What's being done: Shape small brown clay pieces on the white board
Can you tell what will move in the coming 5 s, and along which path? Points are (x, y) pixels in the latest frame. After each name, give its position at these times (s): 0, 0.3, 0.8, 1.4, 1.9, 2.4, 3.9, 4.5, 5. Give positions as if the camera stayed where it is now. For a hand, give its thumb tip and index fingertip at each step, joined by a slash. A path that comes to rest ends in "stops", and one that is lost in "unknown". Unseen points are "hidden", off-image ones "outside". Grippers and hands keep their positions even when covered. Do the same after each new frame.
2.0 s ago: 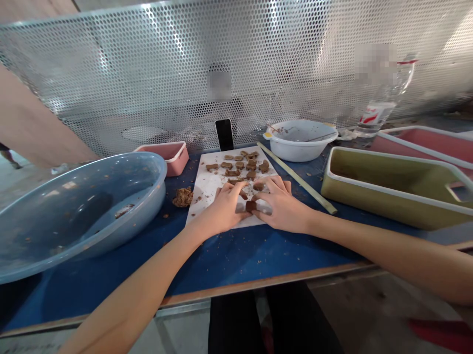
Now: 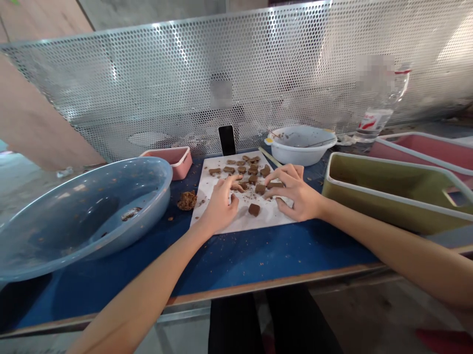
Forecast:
left hand: (234, 196)/(242, 177) (231, 196)/(241, 181) (237, 196)/(244, 183) (244, 197)/(244, 179) (246, 190)/(236, 176) (250, 194)/(236, 184) (238, 197)/(245, 187) (258, 217)/(255, 189) (257, 216)/(254, 190)
right hand: (276, 200)/(265, 201) (266, 201)/(260, 199) (264, 205)/(259, 204) (261, 204)/(254, 202) (266, 200)/(259, 197) (267, 196)/(260, 194) (251, 212)/(256, 209) (264, 219)/(254, 216) (262, 215)/(254, 214)

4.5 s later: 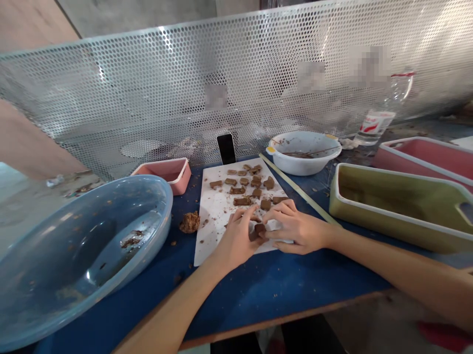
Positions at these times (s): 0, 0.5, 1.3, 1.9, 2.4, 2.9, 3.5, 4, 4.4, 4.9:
dark brown clay cube: (259, 230) (259, 229) (259, 230) (259, 229) (258, 221) stops
left hand: (267, 238)/(262, 207) (266, 236)/(261, 207) (265, 237)/(259, 208) (265, 236)/(259, 206) (257, 222)/(252, 202) (259, 225)/(253, 202) (258, 223)/(253, 202) stops
right hand: (275, 241)/(263, 238) (272, 237)/(263, 236) (272, 235)/(255, 227) (275, 213)/(261, 198) (276, 211)/(264, 196) (277, 224)/(262, 203) (276, 225)/(262, 203) (276, 232)/(259, 212) (277, 231)/(260, 215) (275, 228)/(262, 212)

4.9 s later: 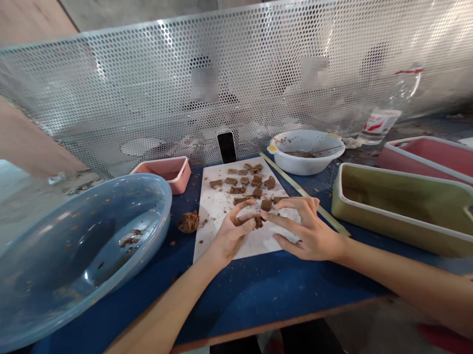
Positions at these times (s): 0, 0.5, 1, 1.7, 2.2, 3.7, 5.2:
dark brown clay cube: (259, 222) (266, 228) (266, 222) (266, 223) (266, 221) (269, 223) (270, 226)
left hand: (258, 222)/(253, 203) (268, 230)/(262, 221) (265, 221)/(270, 225) (267, 225)/(272, 222) (265, 221)/(272, 224) (269, 225)/(272, 221) (269, 227)/(275, 228)
right hand: (275, 229)/(263, 213) (274, 228)/(273, 226) (276, 220)/(274, 217) (276, 218)/(271, 218) (276, 223)/(272, 210) (325, 188)/(317, 180) (283, 231)/(264, 215)

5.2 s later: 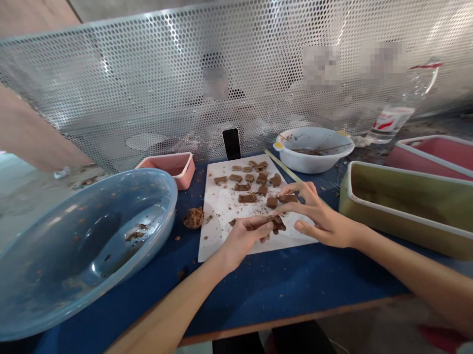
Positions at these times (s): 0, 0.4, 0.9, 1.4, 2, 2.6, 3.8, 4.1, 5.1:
dark brown clay cube: (276, 223) (277, 223) (272, 220) (269, 219) (270, 218) (270, 229) stops
left hand: (276, 223)/(282, 226) (276, 223)/(281, 226) (271, 217)/(274, 228) (270, 216)/(271, 226) (271, 217)/(272, 224) (275, 235)/(273, 218) (273, 235)/(267, 203) (271, 235)/(266, 200) (273, 236)/(264, 199)
right hand: (291, 228)/(271, 212) (291, 225)/(272, 212) (292, 222)/(274, 209) (293, 233)/(271, 214) (294, 229)/(274, 215) (289, 218)/(274, 210) (282, 237)/(264, 227) (275, 242)/(261, 229) (277, 229)/(270, 225)

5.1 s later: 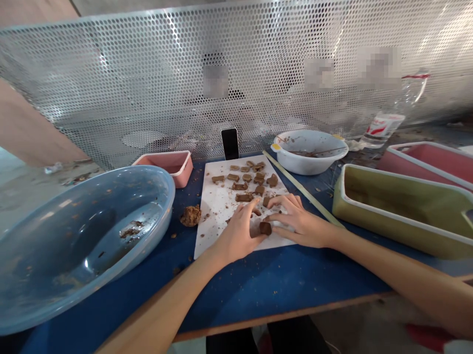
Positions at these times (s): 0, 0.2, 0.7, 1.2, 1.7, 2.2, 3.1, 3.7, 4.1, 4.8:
dark brown clay cube: (265, 228) (264, 228) (266, 228) (265, 228) (265, 227) (269, 220) (271, 186) (272, 190) (270, 191) hidden
left hand: (268, 235)/(261, 198) (267, 234)/(260, 198) (267, 234)/(262, 199) (266, 235)/(262, 201) (243, 212)/(249, 197) (242, 214)/(251, 201) (243, 214)/(251, 201) (210, 199)/(203, 184) (215, 199)/(210, 187) (219, 201)/(217, 189)
right hand: (272, 228)/(266, 224) (273, 231)/(265, 224) (271, 232)/(271, 225) (271, 230)/(273, 225) (265, 235)/(269, 227) (268, 223)/(271, 219) (264, 191)/(272, 187) (258, 195)/(263, 190) (267, 195)/(271, 189) (267, 203)/(270, 197)

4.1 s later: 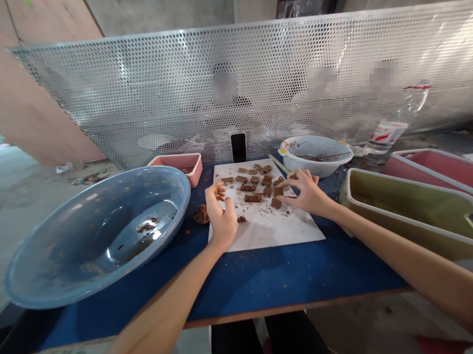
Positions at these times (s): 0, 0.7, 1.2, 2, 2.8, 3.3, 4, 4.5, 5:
brown clay chunk: (276, 204) (277, 200) (277, 201) (276, 201) (277, 200) (276, 200) (271, 205) (265, 209) (265, 209)
left hand: (227, 198)/(222, 186) (231, 199)/(229, 188) (231, 199)/(232, 190) (236, 204)/(244, 198) (236, 204)/(244, 199) (237, 204)/(245, 199) (232, 202)/(240, 195) stops
right hand: (275, 195)/(278, 190) (274, 203)/(277, 198) (283, 197)/(280, 194) (282, 203)/(276, 197) (278, 203)/(279, 195) (276, 202)/(278, 198) (268, 210)/(269, 204) (265, 213)/(264, 208) (273, 211)/(265, 206)

